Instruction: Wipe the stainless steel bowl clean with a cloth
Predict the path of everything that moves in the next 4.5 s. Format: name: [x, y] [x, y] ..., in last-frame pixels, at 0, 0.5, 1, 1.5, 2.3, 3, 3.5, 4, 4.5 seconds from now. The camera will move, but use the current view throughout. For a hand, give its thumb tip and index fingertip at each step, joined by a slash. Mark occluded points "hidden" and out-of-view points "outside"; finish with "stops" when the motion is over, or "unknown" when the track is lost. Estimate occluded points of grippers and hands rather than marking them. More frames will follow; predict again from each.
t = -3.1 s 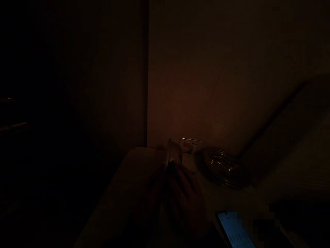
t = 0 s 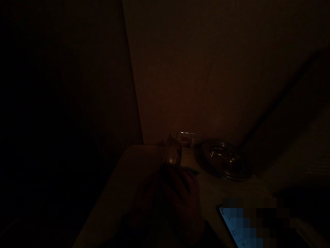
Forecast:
stainless steel bowl: [172, 158] [175, 157] [167, 157] [174, 158] [179, 160] [179, 160] [175, 161] [173, 162] [178, 159]
dark cloth: [173, 172] [175, 174] [173, 174] [176, 171] [177, 179] [175, 179] [175, 178] [175, 187] [179, 180]
left hand: [161, 173]/[163, 165] [162, 175]/[165, 172] [163, 174]/[165, 167] [165, 177]/[167, 170] [168, 180]/[176, 177] [167, 180]/[172, 176] [161, 177]/[167, 175] [161, 178]/[165, 171] [172, 182]/[177, 177]
right hand: [170, 191]/[161, 182] [183, 184]/[177, 166] [176, 188]/[171, 173] [179, 187]/[169, 176] [181, 189]/[170, 176] [178, 190]/[167, 177] [172, 202]/[163, 188] [184, 207]/[172, 194] [190, 193]/[178, 176]

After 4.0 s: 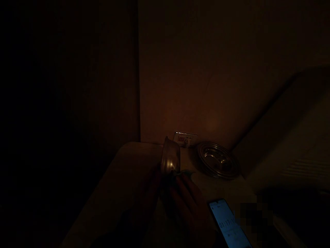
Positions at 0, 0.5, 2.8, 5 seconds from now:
dark cloth: [172, 182] [177, 176] [176, 174] [178, 180]
left hand: [159, 174]/[163, 168] [170, 177]/[174, 173] [162, 172]/[165, 167] [164, 174]/[166, 169]
right hand: [180, 200]/[169, 188] [187, 187]/[177, 172] [174, 195]/[164, 180] [188, 194]/[179, 175]

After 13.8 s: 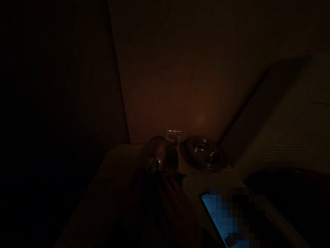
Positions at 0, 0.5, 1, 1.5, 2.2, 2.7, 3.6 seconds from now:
stainless steel bowl: [160, 158] [165, 159] [169, 160] [167, 160] [169, 160] [168, 162] [168, 162]
dark cloth: [161, 181] [164, 181] [166, 181] [166, 181] [168, 182] stops
right hand: [167, 206]/[157, 184] [172, 205]/[167, 182] [172, 200]/[168, 177] [173, 198]/[166, 180] [168, 201]/[161, 185] [171, 207]/[158, 196] [172, 205]/[160, 194]

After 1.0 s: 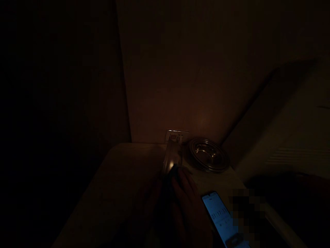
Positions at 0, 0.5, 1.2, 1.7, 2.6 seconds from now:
left hand: [161, 178]/[162, 169] [161, 185]/[163, 180] [159, 190]/[160, 182] [156, 183]/[161, 178] [159, 179]/[163, 177]
right hand: [174, 199]/[171, 177] [175, 197]/[169, 179] [170, 201]/[164, 185] [173, 206]/[160, 196] [174, 205]/[162, 193]

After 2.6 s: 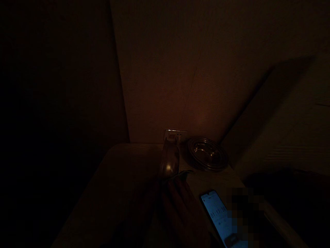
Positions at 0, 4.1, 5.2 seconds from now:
dark cloth: [171, 182] [165, 185] [174, 184]
left hand: [157, 179]/[162, 177] [153, 177]/[156, 170] [160, 191]/[164, 181]
right hand: [173, 206]/[160, 194] [172, 204]/[166, 186] [176, 207]/[164, 193]

